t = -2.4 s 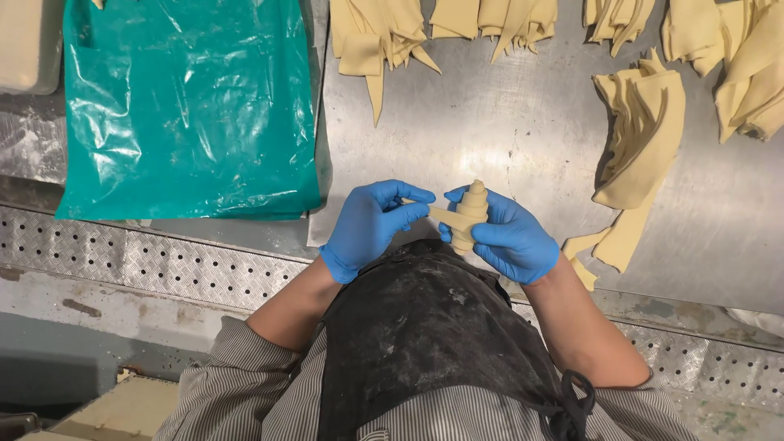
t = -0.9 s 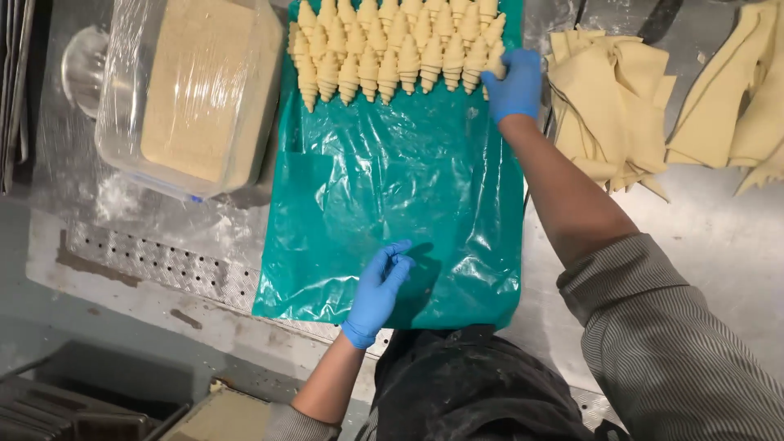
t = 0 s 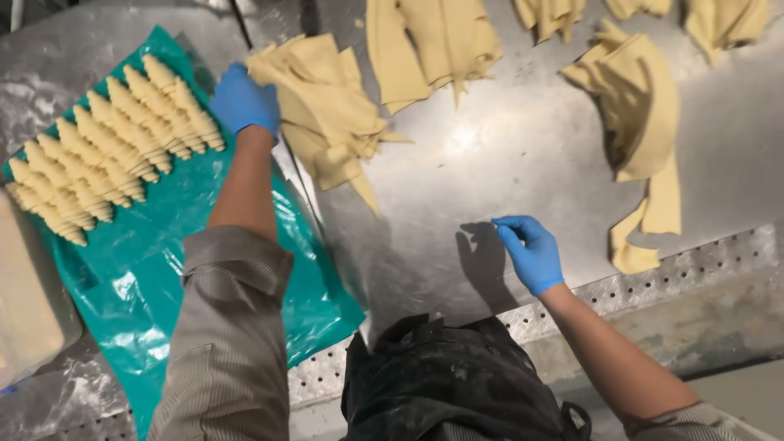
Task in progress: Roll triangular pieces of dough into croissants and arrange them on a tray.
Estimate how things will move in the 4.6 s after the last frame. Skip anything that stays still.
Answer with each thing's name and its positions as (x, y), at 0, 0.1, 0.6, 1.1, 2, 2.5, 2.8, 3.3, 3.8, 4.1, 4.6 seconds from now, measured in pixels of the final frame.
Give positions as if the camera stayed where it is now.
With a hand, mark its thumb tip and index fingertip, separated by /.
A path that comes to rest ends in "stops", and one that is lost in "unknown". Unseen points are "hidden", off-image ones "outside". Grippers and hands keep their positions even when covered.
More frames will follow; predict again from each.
croissant dough piece: (272, 71) (255, 73) (423, 171) (520, 196) (556, 247) (515, 206) (509, 196) (501, 216) (463, 167) stops
flat dough triangle: hidden (257, 76) (420, 166) (515, 191) (592, 107) stops
left hand: (272, 87)/(246, 72) (262, 96)/(238, 89) (432, 184)/(411, 171) (524, 196)/(517, 202) (559, 239)/(569, 227) (484, 194)/(496, 173) (514, 232)/(515, 222) (501, 245)/(481, 214) (525, 268)/(516, 221) (499, 253)/(488, 220) (482, 246)/(475, 221)
right hand: (501, 228)/(497, 221) (511, 229)/(507, 222) (499, 207)/(485, 183) (528, 208)/(513, 194) (562, 167)/(547, 114) (525, 209)/(490, 211) (508, 177)/(487, 172) (492, 208)/(478, 205) (427, 85)/(419, 93) (477, 160)/(475, 144) (502, 252)/(493, 228)

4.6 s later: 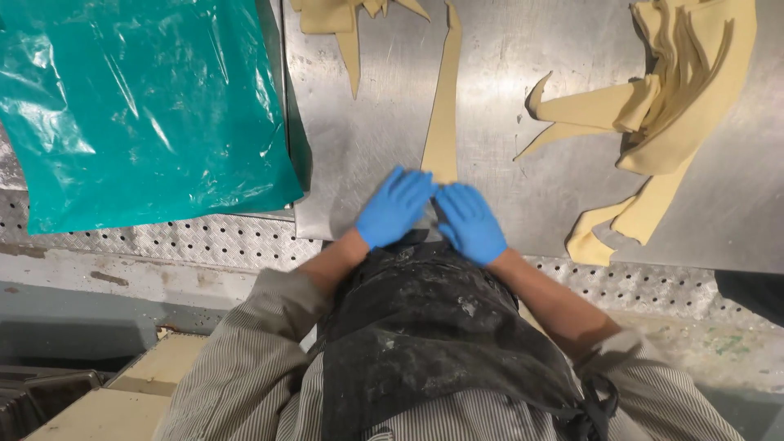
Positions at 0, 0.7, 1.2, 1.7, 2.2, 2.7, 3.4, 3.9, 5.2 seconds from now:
croissant dough piece: (442, 129) (447, 129) (439, 115) (458, 191) (455, 215) (459, 214) (462, 224) (480, 217) (466, 199)
left hand: (423, 211)/(430, 183) (425, 186)/(431, 148) (389, 180)/(377, 146) (413, 195)/(419, 198) (416, 216)/(416, 203) (411, 218)/(411, 208) (418, 215)/(423, 203) (424, 213)/(430, 201) (432, 201)/(438, 190)
right hand: (439, 227)/(442, 199) (432, 203)/(439, 163) (436, 146)/(429, 117) (476, 183)/(452, 157) (469, 223)/(443, 187) (472, 234)/(446, 187) (472, 246)/(441, 200) (488, 229)/(460, 183) (476, 210)/(452, 169)

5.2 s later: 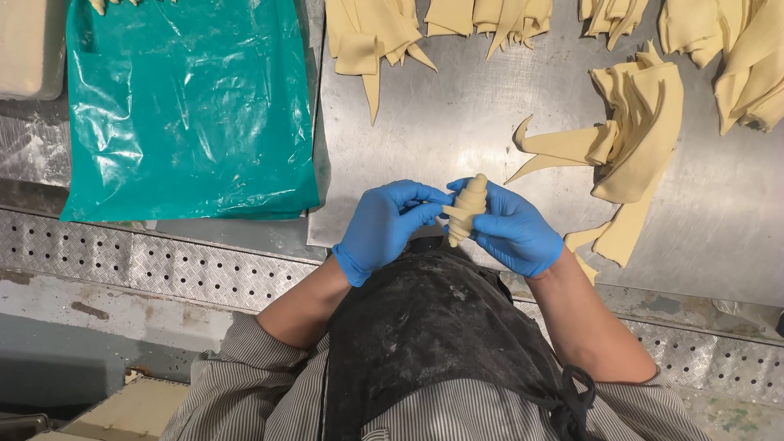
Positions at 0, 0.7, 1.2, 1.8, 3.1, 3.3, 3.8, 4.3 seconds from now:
croissant dough piece: (466, 209) (386, 230) (134, 95) (102, 37) (86, 18) stops
croissant dough piece: (358, 56) (358, 56) (358, 56) (358, 56) (358, 56) (331, 86) (373, 109) (468, 169)
left hand: (436, 210)/(441, 203) (377, 232)/(386, 210) (163, 101)/(148, 86) (132, 50)/(99, 23) (351, 108)/(338, 77) (339, 103)/(315, 82) (371, 109)/(366, 106) (436, 208)/(441, 198)
right hand: (473, 221)/(452, 189) (400, 241)/(387, 208) (308, 174)/(306, 159) (319, 183)/(321, 179) (336, 228)/(341, 223) (364, 239)/(364, 233) (463, 244)/(454, 238) (481, 141)/(464, 134)

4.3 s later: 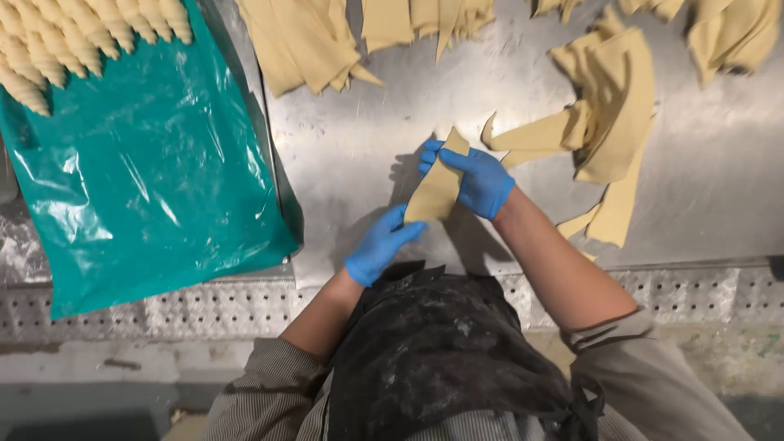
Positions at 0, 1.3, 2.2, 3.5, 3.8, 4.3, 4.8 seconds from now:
croissant dough piece: (437, 186) (432, 176) (426, 161) (425, 203) (432, 234) (434, 247) (437, 236)
left hand: (416, 226)/(422, 212) (426, 253)/(429, 216) (424, 238)/(428, 205) (405, 205)/(404, 185) (403, 252)/(408, 241) (392, 265)/(391, 253) (387, 253)/(391, 242)
right hand: (446, 153)/(430, 146) (448, 176)/(447, 162) (431, 248)/(435, 213) (430, 196)/(409, 181) (443, 229)/(418, 207) (442, 254)/(420, 226) (447, 246)/(422, 217)

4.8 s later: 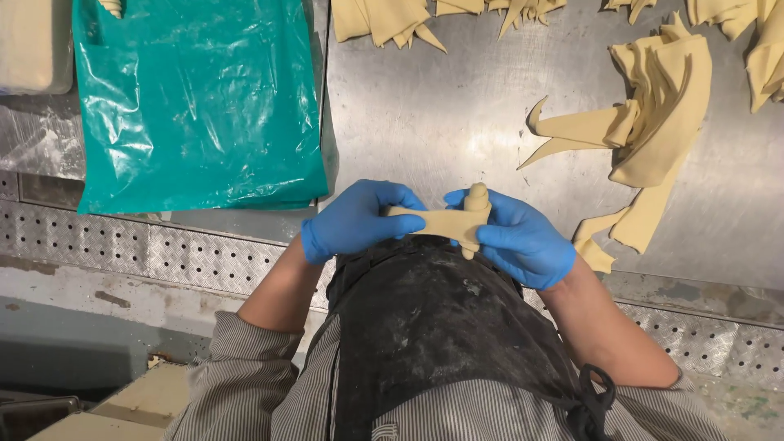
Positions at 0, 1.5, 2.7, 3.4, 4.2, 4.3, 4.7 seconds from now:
croissant dough piece: (466, 223) (468, 227) (452, 204) (269, 169) outside outside (105, 11)
left hand: (419, 226)/(422, 218) (433, 223)/(437, 212) (416, 203)/(426, 197) (275, 173)/(289, 152) (158, 29)/(132, 8) (164, 30)/(132, 3) (207, 22)/outside
right hand: (479, 229)/(455, 200) (476, 239)/(454, 200) (456, 223)/(437, 187) (307, 198)/(300, 175) (333, 162)/(335, 159) (340, 169)/(343, 167) (365, 196)/(365, 193)

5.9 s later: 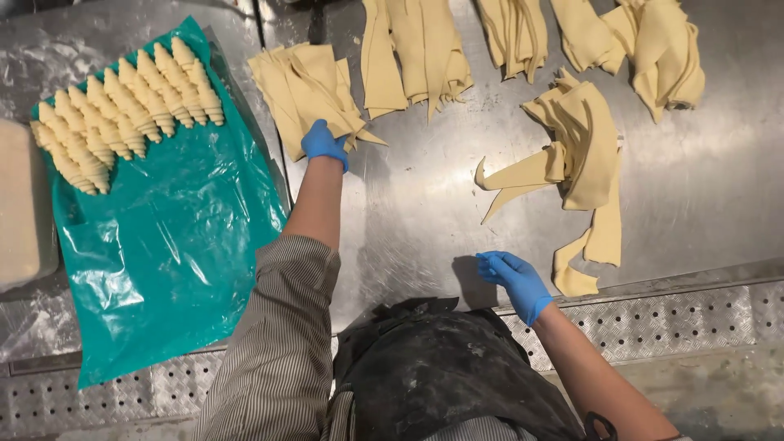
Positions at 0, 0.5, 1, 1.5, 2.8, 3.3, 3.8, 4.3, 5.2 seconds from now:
croissant dough piece: (318, 108) (429, 193) (449, 254) (441, 269) (417, 221) (415, 212) (416, 210) (421, 213) (425, 265)
left hand: (323, 120)/(324, 119) (417, 197)/(424, 184) (383, 238)/(380, 227) (403, 256)/(374, 228) (423, 281)/(419, 268) (423, 278)/(421, 244) (423, 269)/(418, 236) (396, 246)/(378, 217) (400, 275)/(411, 262)
right hand: (495, 257)/(483, 256) (464, 175)/(429, 197) (448, 244)/(432, 238) (447, 263)/(434, 255) (434, 281)/(431, 261) (429, 288)/(431, 248) (427, 270)/(428, 230) (423, 279)/(417, 244) (447, 254)/(422, 233)

